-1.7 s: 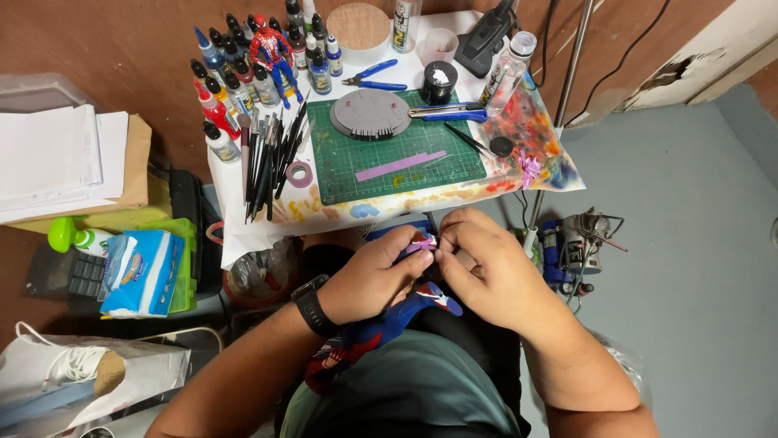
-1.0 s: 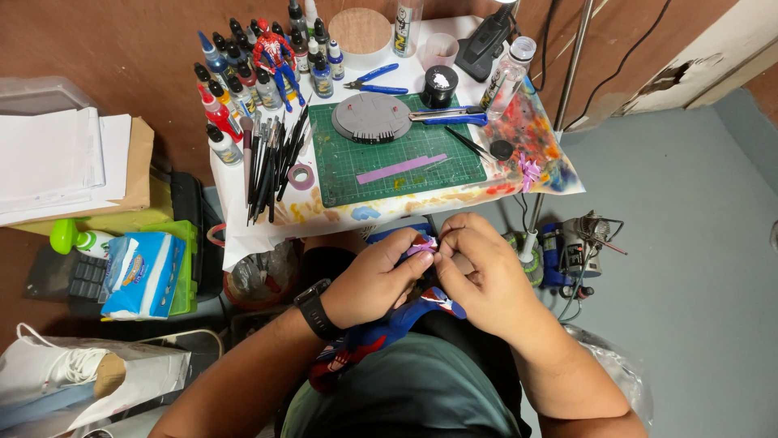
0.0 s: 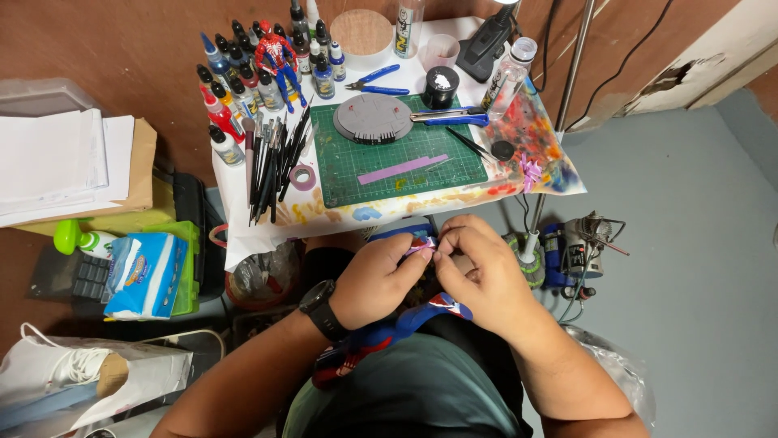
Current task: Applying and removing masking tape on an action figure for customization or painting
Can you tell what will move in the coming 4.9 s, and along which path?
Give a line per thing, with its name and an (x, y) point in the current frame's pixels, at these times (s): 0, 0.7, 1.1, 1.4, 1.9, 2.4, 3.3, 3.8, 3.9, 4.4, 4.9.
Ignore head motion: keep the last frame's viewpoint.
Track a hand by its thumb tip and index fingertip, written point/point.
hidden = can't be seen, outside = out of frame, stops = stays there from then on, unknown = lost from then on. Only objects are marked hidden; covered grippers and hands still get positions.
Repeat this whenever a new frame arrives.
large red and blue Spider-Man figure: (374, 338) (376, 337) (374, 337) (374, 338) (367, 335) (366, 336) (365, 332) (366, 328) (364, 326) (357, 328) (331, 328)
small purple masking tape piece: (422, 247) (421, 249) (417, 249) (417, 250) (419, 245) (421, 241) (421, 236) (421, 237) (418, 232) (415, 232) (380, 240)
left hand: (426, 248)/(405, 274) (424, 247)/(396, 274) (423, 249)/(393, 273) (421, 251)/(394, 275) (426, 252)/(410, 281) (421, 242)/(415, 271) (419, 238)/(413, 269) (414, 241)/(417, 268) (409, 236)/(411, 261) (416, 233)/(417, 254) (369, 245)/(375, 267)
right hand: (438, 251)/(445, 256) (435, 249)/(444, 259) (432, 247)/(441, 256) (433, 248)/(441, 257) (433, 246)/(439, 257) (435, 242)/(443, 253) (430, 240)/(449, 235) (429, 241)/(445, 224) (428, 236)/(442, 220) (429, 235)/(424, 225) (418, 231)/(410, 222)

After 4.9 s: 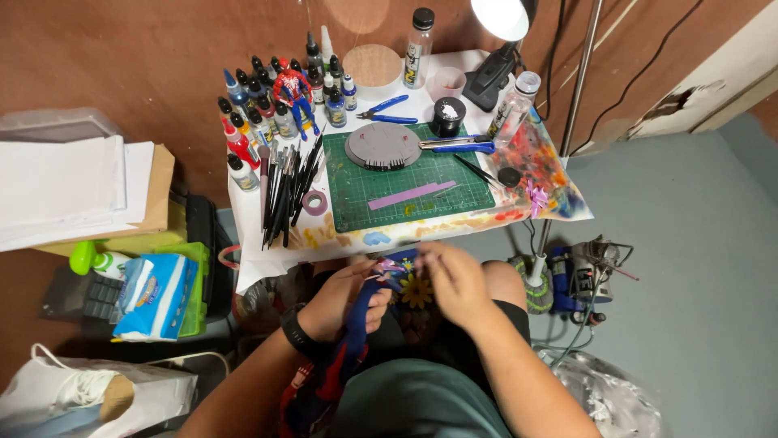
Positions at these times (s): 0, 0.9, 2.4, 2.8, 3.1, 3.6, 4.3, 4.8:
large red and blue Spider-Man figure: (339, 354) (327, 356) (342, 358) (337, 359) (345, 363) (361, 379) stops
small purple masking tape piece: (389, 265) (381, 258) (394, 267) (389, 265) (389, 274) (404, 290) hidden hidden
narrow purple masking tape strip: (441, 185) (441, 185) (436, 184) (445, 183) (429, 253) (421, 288) (413, 293) (411, 292)
left hand: (378, 270)/(384, 292) (374, 255)/(353, 280) (388, 270)/(387, 295) (383, 268)/(383, 291) (394, 280)/(398, 292) (410, 289)/(418, 296) (423, 306)/(422, 295) (425, 304)/(407, 306)
right hand: (427, 257)/(419, 248) (454, 183)/(455, 181) (450, 179)/(456, 180) (460, 178)/(462, 181) (436, 251)/(441, 256) (434, 292)/(445, 291) (430, 296)/(447, 282) (434, 296)/(443, 288)

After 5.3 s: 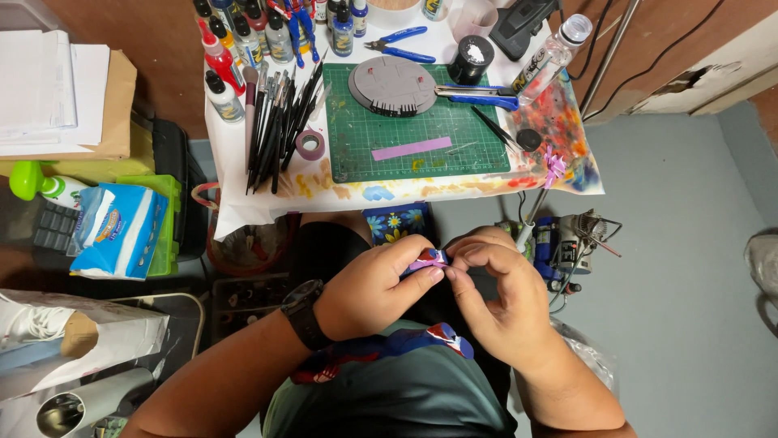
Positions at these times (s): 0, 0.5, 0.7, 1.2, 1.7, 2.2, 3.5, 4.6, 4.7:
large red and blue Spider-Man figure: (365, 348) (364, 347) (365, 348) (367, 348) (363, 340) (360, 336) (357, 323) (368, 332) (368, 333)
narrow purple masking tape strip: (432, 264) (429, 264) (429, 265) (431, 268) (444, 257) (432, 254) (428, 237) (438, 249) (442, 247)
left hand: (436, 274)/(420, 275) (433, 270)/(411, 277) (435, 271)/(411, 278) (434, 271)/(408, 281) (424, 259)/(428, 264) (429, 260)/(430, 271) (421, 236)/(425, 248) (422, 244)/(421, 291) (425, 265)/(435, 275)
right hand: (454, 268)/(463, 268) (451, 268)/(459, 270) (455, 267)/(460, 269) (457, 266)/(465, 265) (449, 266)/(469, 232) (446, 260)/(458, 226) (446, 242)/(446, 218) (451, 257)/(452, 237) (455, 254)/(454, 238)

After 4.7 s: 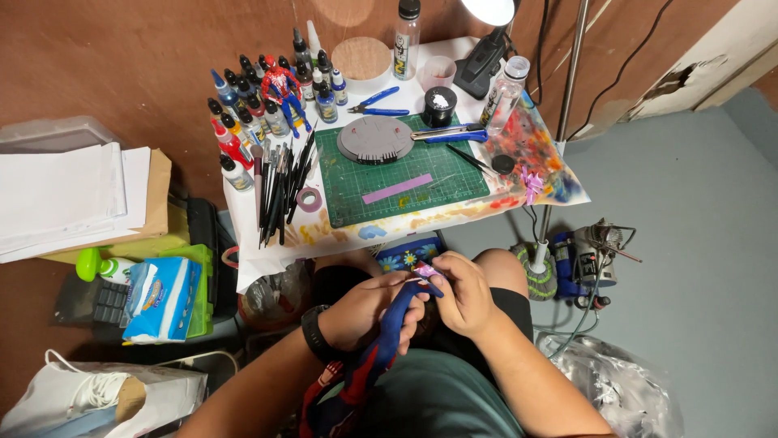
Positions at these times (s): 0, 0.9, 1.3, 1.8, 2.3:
large red and blue Spider-Man figure: (370, 359) (336, 349) (334, 351) (328, 353) (339, 350)
narrow purple masking tape strip: (427, 271) (373, 244) (373, 248) (370, 250) (381, 253)
short purple masking tape strip: (421, 178) (421, 178) (421, 178) (424, 178) (436, 235)
left hand: (414, 290)/(426, 299) (364, 258)/(373, 253) (364, 263)/(374, 257) (359, 262)/(371, 261) (374, 266)/(384, 273)
right hand: (439, 276)/(436, 262) (430, 176)/(431, 174) (427, 175)/(430, 172) (432, 176)/(434, 176) (431, 229)/(435, 238)

